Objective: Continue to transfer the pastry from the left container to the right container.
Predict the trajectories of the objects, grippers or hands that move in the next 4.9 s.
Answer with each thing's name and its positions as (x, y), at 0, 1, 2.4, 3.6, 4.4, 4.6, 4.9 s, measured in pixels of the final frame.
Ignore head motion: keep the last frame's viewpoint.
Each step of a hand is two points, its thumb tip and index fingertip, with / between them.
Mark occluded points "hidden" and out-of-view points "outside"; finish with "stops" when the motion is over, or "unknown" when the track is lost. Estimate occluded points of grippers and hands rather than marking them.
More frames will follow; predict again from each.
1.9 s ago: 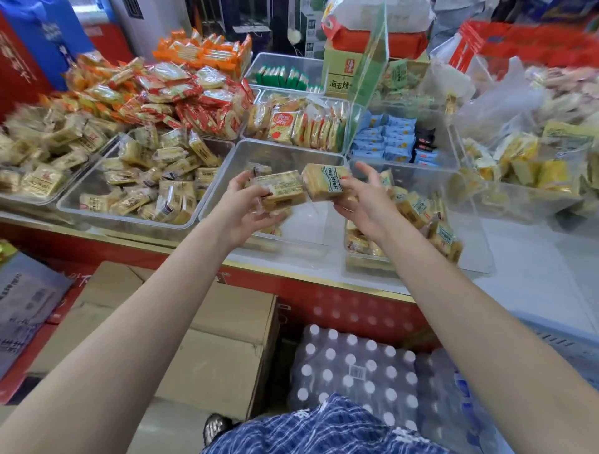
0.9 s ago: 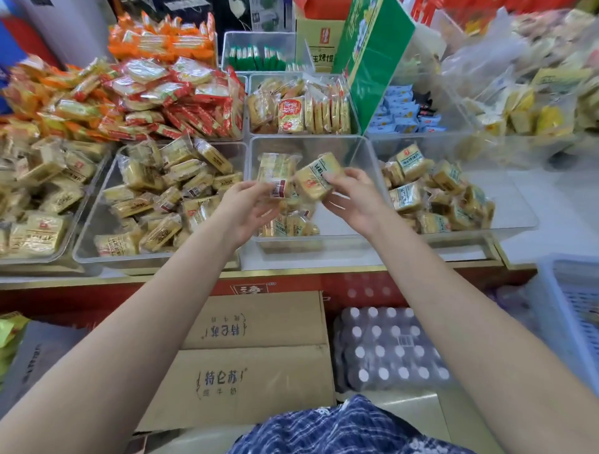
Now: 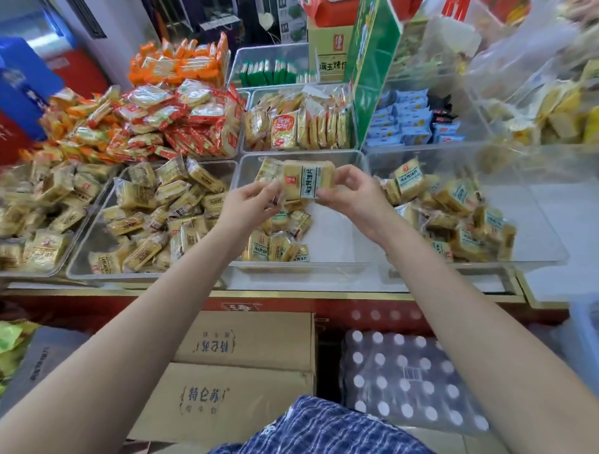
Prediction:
wrapped yellow pastry: hidden hidden hidden (266, 209) (260, 219) (277, 219) (264, 215)
wrapped yellow pastry: hidden hidden hidden (287, 214) (289, 220) (302, 218) (303, 208)
left hand: (278, 187)/(284, 187) (273, 187)/(283, 188) (310, 236)/(320, 225) (272, 226)/(264, 204) (267, 238)/(250, 215) (285, 237)/(268, 219) (284, 236)/(264, 213)
right hand: (316, 194)/(331, 183) (335, 200)/(330, 189) (411, 209)/(406, 196) (281, 213)/(289, 200) (295, 208)/(295, 189) (301, 203)/(297, 196) (313, 207)/(311, 179)

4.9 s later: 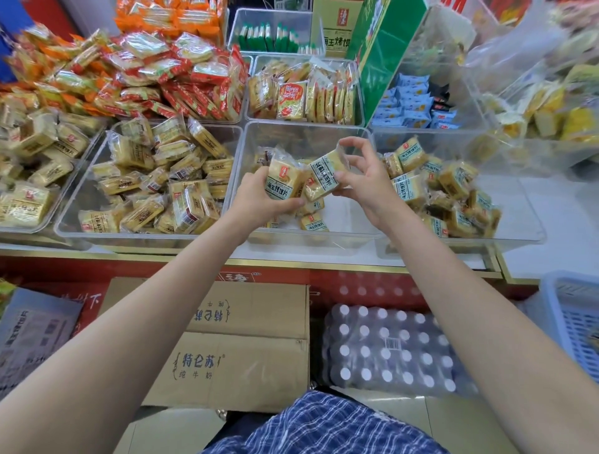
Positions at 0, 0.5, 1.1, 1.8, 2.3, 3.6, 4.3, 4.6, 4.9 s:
wrapped yellow pastry: (285, 179) (288, 172) (279, 173) (286, 173) (294, 163) (320, 167) (407, 209) (418, 224) (408, 216)
wrapped yellow pastry: (325, 174) (331, 163) (337, 167) (334, 170) (327, 167) (376, 167) (479, 202) (482, 218) hidden
left hand: (304, 200)/(283, 177) (292, 184)/(295, 180) (281, 185)/(279, 183) (287, 181)/(275, 174) (298, 170)/(308, 164) (319, 174)/(310, 161) (411, 213)/(402, 191) (421, 219)/(429, 209) (394, 208)/(404, 188)
right hand: (335, 174)/(337, 145) (342, 167)/(356, 168) (340, 179)/(360, 157) (336, 175)/(342, 158) (334, 180)/(328, 147) (385, 165)/(397, 170) (488, 212)/(492, 206) (492, 217)/(484, 199) (459, 219)/(440, 205)

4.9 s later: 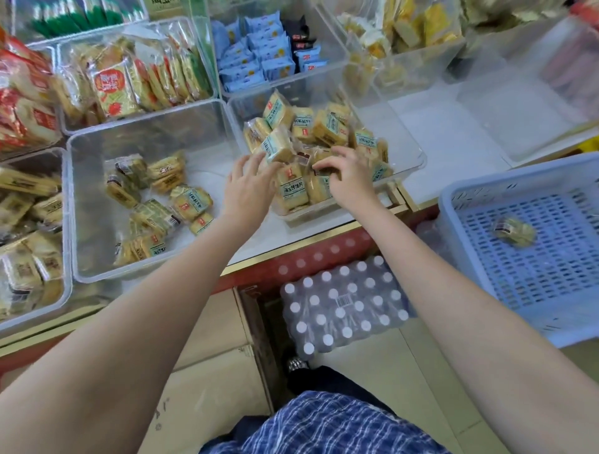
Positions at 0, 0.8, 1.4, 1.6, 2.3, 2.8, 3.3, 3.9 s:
wrapped yellow pastry: (191, 201) (191, 201) (169, 214) (157, 216) (180, 192) (210, 174) (259, 166) (334, 98)
left hand: (270, 185)/(274, 158) (100, 255)/(101, 233) (120, 242)/(106, 217) (111, 240)/(104, 222) (137, 224)/(146, 224) (180, 212)/(184, 213) (229, 179)/(223, 180) (227, 188)/(226, 181)
right hand: (337, 173)/(315, 165) (159, 251)/(131, 232) (145, 220)/(148, 208) (144, 207)/(134, 209) (197, 182)/(188, 187) (233, 159)/(228, 164) (292, 169)/(279, 118) (334, 121)/(329, 115)

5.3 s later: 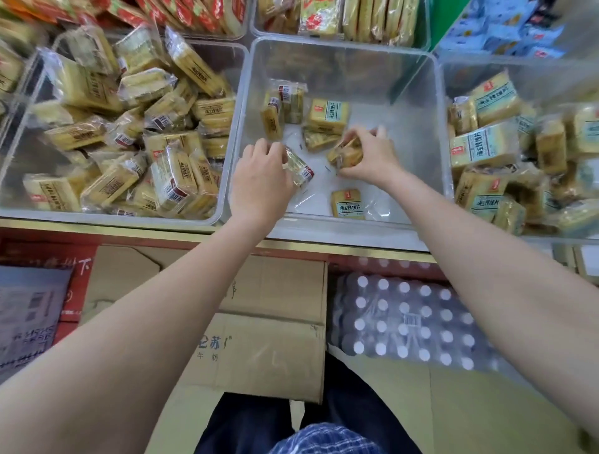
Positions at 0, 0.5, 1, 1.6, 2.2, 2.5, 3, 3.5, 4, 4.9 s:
wrapped yellow pastry: (344, 153) (362, 136) (352, 142) (367, 149) (379, 126) (387, 133) (390, 159) (376, 160) (380, 158) (532, 168)
wrapped yellow pastry: (353, 157) (394, 159) (445, 129) (479, 136) (491, 131) (478, 132) (473, 141) (491, 132) (527, 116) outside
left hand: (277, 163)/(278, 155) (352, 152)/(358, 161) (347, 184)/(355, 117) (356, 174)/(356, 98) (371, 160)/(376, 115) (383, 158)/(365, 131) (411, 154)/(413, 169) (395, 173)/(388, 151) (395, 172)/(391, 155) (516, 188)/(560, 144)
right hand: (340, 171)/(344, 140) (361, 193)/(379, 101) (450, 134)/(444, 132) (461, 158)/(490, 115) (481, 152)/(506, 120) (488, 137)/(528, 88) (480, 145)/(516, 148) (495, 139)/(518, 145) (530, 139)/(501, 148) outside

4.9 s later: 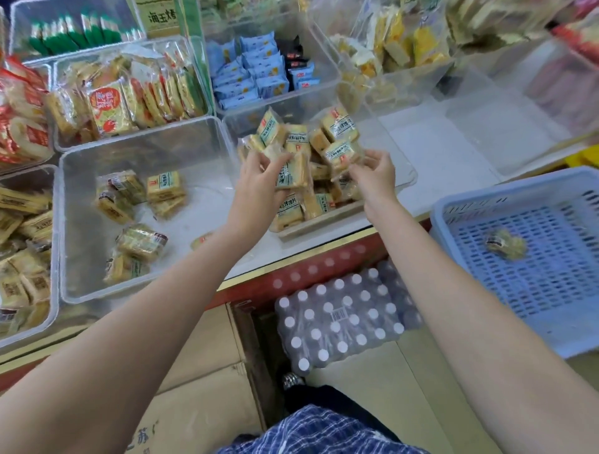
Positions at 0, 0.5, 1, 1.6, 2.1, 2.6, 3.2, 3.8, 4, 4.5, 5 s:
wrapped yellow pastry: (291, 171) (313, 180) stops
wrapped yellow pastry: (202, 242) (202, 242) (202, 242) (170, 217) (152, 215) (119, 239) (99, 238) (116, 235) (107, 242) (96, 247) (88, 249)
wrapped yellow pastry: (165, 184) (165, 184) (165, 184) (155, 190) (168, 183) (144, 206) (175, 202) (158, 213) (177, 205) (155, 204) (174, 203)
left hand: (283, 189)/(288, 152) (245, 217)/(254, 191) (98, 253)/(94, 245) (97, 255)/(100, 251) (103, 247)/(101, 232) (152, 256)/(120, 211) (120, 253)/(101, 228) (137, 260)/(108, 219) (116, 248)/(92, 215) (98, 239)/(83, 231) (97, 253)/(62, 242)
right hand: (347, 167)/(359, 155) (329, 162)/(311, 151) (187, 248)/(190, 229) (166, 219)/(166, 201) (141, 212)/(155, 198) (110, 206)/(116, 214) (157, 233)/(152, 177) (154, 249)/(135, 193) (156, 206)/(176, 185) (161, 201)/(182, 213) (167, 238)/(170, 177)

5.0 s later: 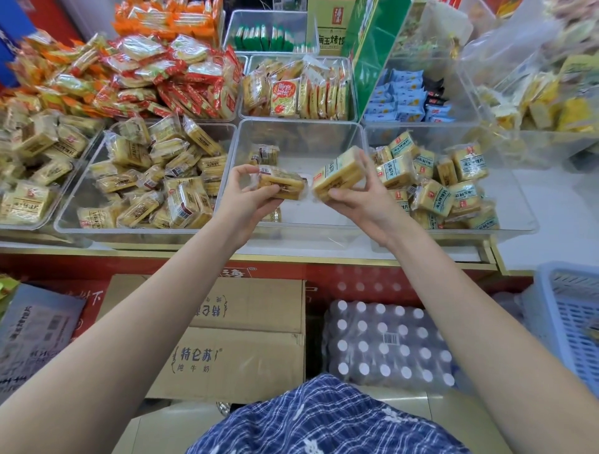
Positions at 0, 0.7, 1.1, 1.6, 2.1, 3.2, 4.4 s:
wrapped yellow pastry: (280, 183) (320, 180) (332, 175) (410, 146) (424, 147) hidden hidden
wrapped yellow pastry: (338, 173) (346, 183) (374, 172) (455, 149) (452, 148) hidden hidden
wrapped yellow pastry: (264, 155) (264, 155) (264, 155) (264, 155) (264, 155) (258, 160) (264, 176)
left hand: (278, 189)/(262, 173) (323, 199)/(315, 151) (338, 192)/(338, 158) (407, 162)/(397, 155) (380, 166)/(389, 161) (240, 200)/(239, 201) (237, 195)/(238, 197)
right hand: (328, 196)/(344, 153) (338, 205)/(351, 158) (372, 193)/(380, 157) (448, 157)/(457, 157) (452, 169)/(444, 159) (251, 176)/(256, 154) (250, 187)/(259, 175)

